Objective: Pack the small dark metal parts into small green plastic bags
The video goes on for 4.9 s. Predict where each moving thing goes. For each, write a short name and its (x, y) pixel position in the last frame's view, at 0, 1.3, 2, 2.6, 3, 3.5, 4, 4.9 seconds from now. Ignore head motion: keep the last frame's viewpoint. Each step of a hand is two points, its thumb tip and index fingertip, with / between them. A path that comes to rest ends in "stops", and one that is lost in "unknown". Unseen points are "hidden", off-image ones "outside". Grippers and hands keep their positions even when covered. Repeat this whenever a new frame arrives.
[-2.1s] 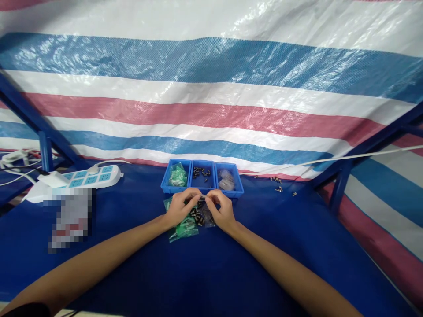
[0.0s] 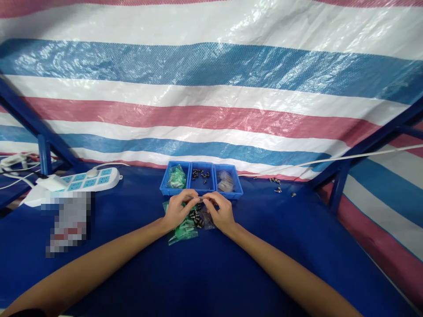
right hand: (205, 200)/(202, 199) (207, 199)/(204, 199) (206, 199)/(204, 200) (206, 200)/(203, 205) (206, 200)/(203, 205) (206, 200)/(204, 207) (207, 200)/(205, 206) (208, 199)/(207, 208)

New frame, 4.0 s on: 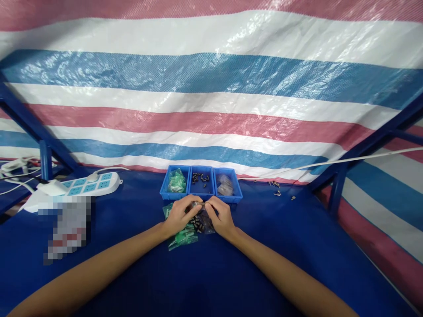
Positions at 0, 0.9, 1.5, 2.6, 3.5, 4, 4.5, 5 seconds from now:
small clear plastic bag: (202, 205) (200, 206) (203, 206) (202, 205) (201, 205) (201, 205) (205, 191) (222, 189)
left hand: (200, 205)/(202, 202) (203, 209)/(203, 202) (200, 206)/(201, 205) (199, 206)/(199, 205) (197, 203)/(199, 204) (196, 203)/(199, 201) (195, 203)/(194, 193) (194, 202)/(195, 194)
right hand: (207, 204)/(205, 210) (208, 203)/(207, 212) (208, 204)/(206, 211) (206, 206)/(203, 209) (206, 207)/(203, 211) (204, 208)/(202, 211) (213, 189)/(213, 198) (223, 195)/(225, 197)

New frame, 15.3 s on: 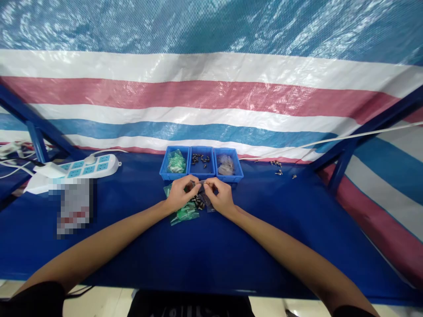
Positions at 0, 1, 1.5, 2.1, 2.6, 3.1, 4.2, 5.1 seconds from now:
small clear plastic bag: (202, 185) (202, 183) (202, 182) (201, 183) (201, 183) (217, 163) (224, 164) hidden
left hand: (200, 185)/(198, 186) (201, 185)/(200, 188) (199, 182)/(200, 183) (198, 182)/(198, 180) (195, 181)/(196, 180) stops
right hand: (206, 185)/(205, 188) (206, 183)/(204, 184) (205, 183)/(205, 186) (209, 182)/(205, 182) (208, 184)/(203, 183) (224, 160)/(222, 161) (199, 195)/(197, 197) (205, 184)/(204, 183)

